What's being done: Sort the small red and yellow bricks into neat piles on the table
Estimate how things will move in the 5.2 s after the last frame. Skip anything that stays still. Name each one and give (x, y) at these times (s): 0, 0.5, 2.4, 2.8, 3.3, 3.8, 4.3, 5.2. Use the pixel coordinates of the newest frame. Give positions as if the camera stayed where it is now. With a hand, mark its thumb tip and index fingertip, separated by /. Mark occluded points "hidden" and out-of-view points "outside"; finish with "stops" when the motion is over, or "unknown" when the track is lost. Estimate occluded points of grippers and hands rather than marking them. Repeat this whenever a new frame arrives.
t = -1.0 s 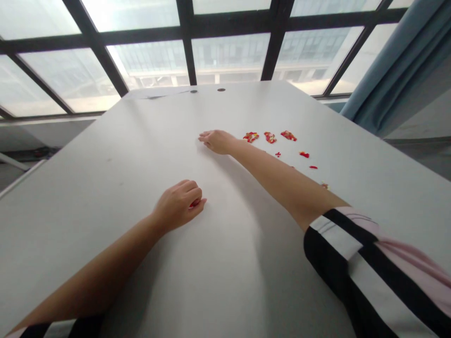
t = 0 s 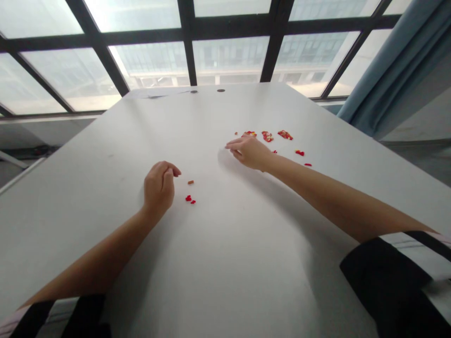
small flat tan brick: (191, 182) (185, 183) (207, 185) (207, 185) (210, 184) hidden hidden hidden
left hand: (169, 171)/(178, 177) (172, 170)/(181, 178) (179, 174)/(187, 183) stops
right hand: (232, 150)/(223, 152) (194, 188)/(181, 188) (239, 132)/(234, 134) (240, 133)/(240, 137) (216, 189)/(206, 187) (220, 191)/(216, 195) (265, 187)/(258, 189) (240, 190)/(233, 191)

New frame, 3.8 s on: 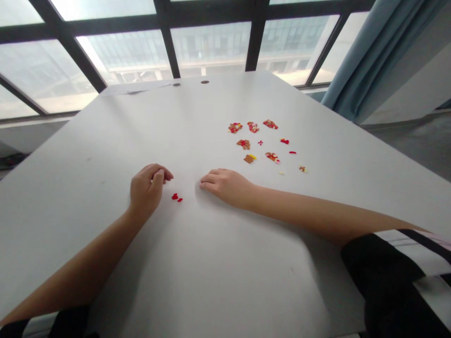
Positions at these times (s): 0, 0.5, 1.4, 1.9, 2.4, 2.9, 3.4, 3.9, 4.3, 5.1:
bunch of small red bricks: (177, 197) (177, 197) (177, 197) (178, 200) (220, 199) (265, 192) (269, 192) (268, 191) stops
right hand: (207, 187)/(204, 191) (252, 178)/(246, 181) (227, 184)/(221, 185) (188, 204)/(177, 205) (231, 204)/(219, 207) (275, 196)/(262, 199) (280, 189)/(270, 186) (278, 193)/(275, 195) (279, 191)/(276, 193) (272, 191)/(260, 186)

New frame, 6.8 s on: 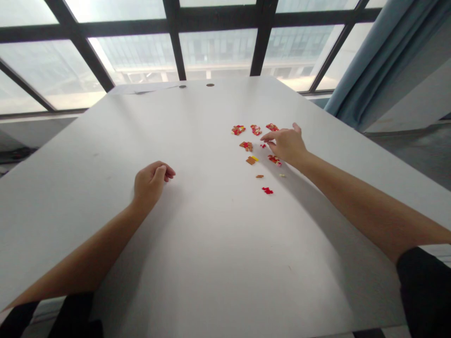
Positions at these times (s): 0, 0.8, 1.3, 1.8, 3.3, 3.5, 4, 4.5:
left hand: (163, 168)/(173, 175) (164, 167)/(174, 175) (165, 168)/(174, 176) (179, 172)/(177, 159) stops

